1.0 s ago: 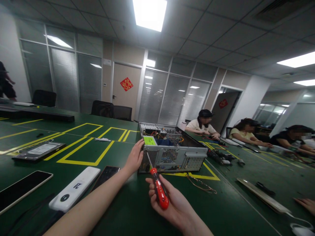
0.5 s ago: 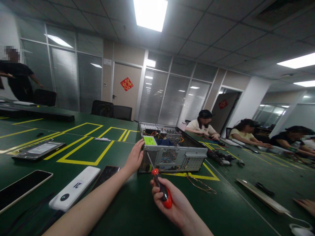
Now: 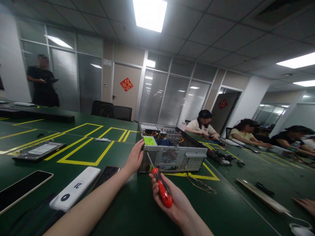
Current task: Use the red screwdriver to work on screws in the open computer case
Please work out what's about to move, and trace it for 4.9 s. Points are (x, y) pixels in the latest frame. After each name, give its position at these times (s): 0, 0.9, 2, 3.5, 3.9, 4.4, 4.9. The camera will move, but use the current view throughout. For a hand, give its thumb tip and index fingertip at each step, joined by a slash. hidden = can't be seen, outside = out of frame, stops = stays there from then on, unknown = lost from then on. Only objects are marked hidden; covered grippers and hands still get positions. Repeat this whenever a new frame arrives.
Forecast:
red and black screwdriver: (160, 182) (169, 185) (169, 179) (161, 179) (171, 181) (168, 182) (164, 181)
right hand: (161, 174)/(153, 174) (170, 176)/(164, 175) (174, 179)/(165, 179) (167, 190)/(159, 174) (172, 178)/(167, 176) (172, 179)/(162, 174) (166, 178)/(162, 175)

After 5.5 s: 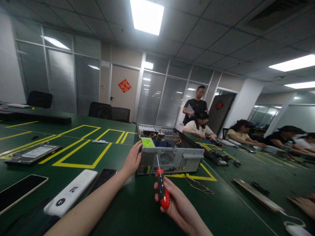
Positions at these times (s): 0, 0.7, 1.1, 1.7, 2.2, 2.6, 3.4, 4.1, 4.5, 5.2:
red and black screwdriver: (161, 184) (161, 184) (161, 184) (161, 184) (161, 185) (161, 186) (142, 211) (141, 207) stops
right hand: (163, 180)/(159, 177) (163, 181)/(158, 176) (163, 182)/(159, 176) (163, 182)/(159, 176) (162, 182)/(158, 176) (161, 185)/(156, 179) (143, 211)/(137, 208) (141, 206)/(135, 201) (141, 206)/(136, 201) (142, 208)/(137, 199)

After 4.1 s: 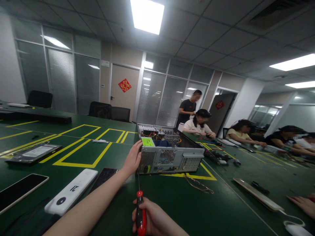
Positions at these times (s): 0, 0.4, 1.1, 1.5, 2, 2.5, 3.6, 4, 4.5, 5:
red and black screwdriver: (141, 206) (141, 206) (141, 206) (137, 204) (140, 203) (138, 203) (142, 199) (135, 204) (144, 199) (137, 201)
right hand: (141, 205)/(135, 200) (141, 205)/(136, 200) (142, 207)/(137, 198) (138, 222)/(134, 200) (141, 211)/(135, 205) (137, 212)/(132, 208) (140, 207)/(137, 209) (139, 223)/(130, 212) (141, 202)/(140, 207) (139, 212)/(134, 205)

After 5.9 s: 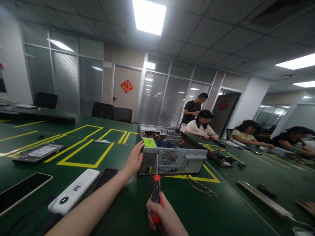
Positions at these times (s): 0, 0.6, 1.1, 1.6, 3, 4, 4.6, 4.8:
red and black screwdriver: (157, 190) (158, 188) (159, 186) (162, 186) (171, 185) stops
right hand: (148, 201)/(150, 201) (150, 198)/(152, 198) (151, 195)/(153, 194) (158, 185)/(158, 192) (174, 180)/(171, 186) (170, 182)/(161, 183) (172, 180)/(165, 184) (173, 179)/(168, 184)

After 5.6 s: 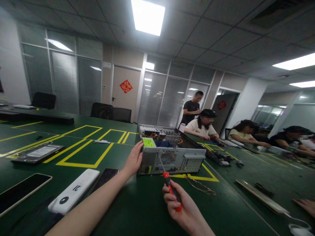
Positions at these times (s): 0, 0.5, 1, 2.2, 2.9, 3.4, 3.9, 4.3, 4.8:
red and black screwdriver: (169, 186) (170, 185) (170, 186) (170, 186) (169, 186) (155, 205) (152, 205) stops
right hand: (171, 180)/(169, 186) (172, 179)/(165, 181) (171, 179)/(166, 184) (171, 179)/(165, 185) (171, 180)/(164, 183) (156, 194)/(149, 203) (153, 195)/(147, 204) (152, 194)/(147, 204) (149, 195)/(146, 204)

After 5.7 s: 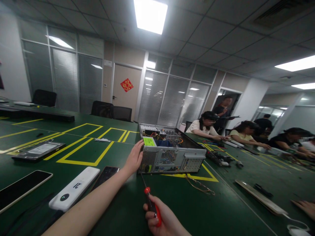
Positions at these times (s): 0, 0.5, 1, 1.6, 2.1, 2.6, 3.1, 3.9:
right hand: (150, 192)/(147, 202) (148, 196)/(146, 205) (151, 194)/(148, 202) (150, 195)/(146, 204) (150, 194)/(146, 203) (151, 194)/(143, 202) (148, 196)/(140, 203) (150, 194)/(144, 202)

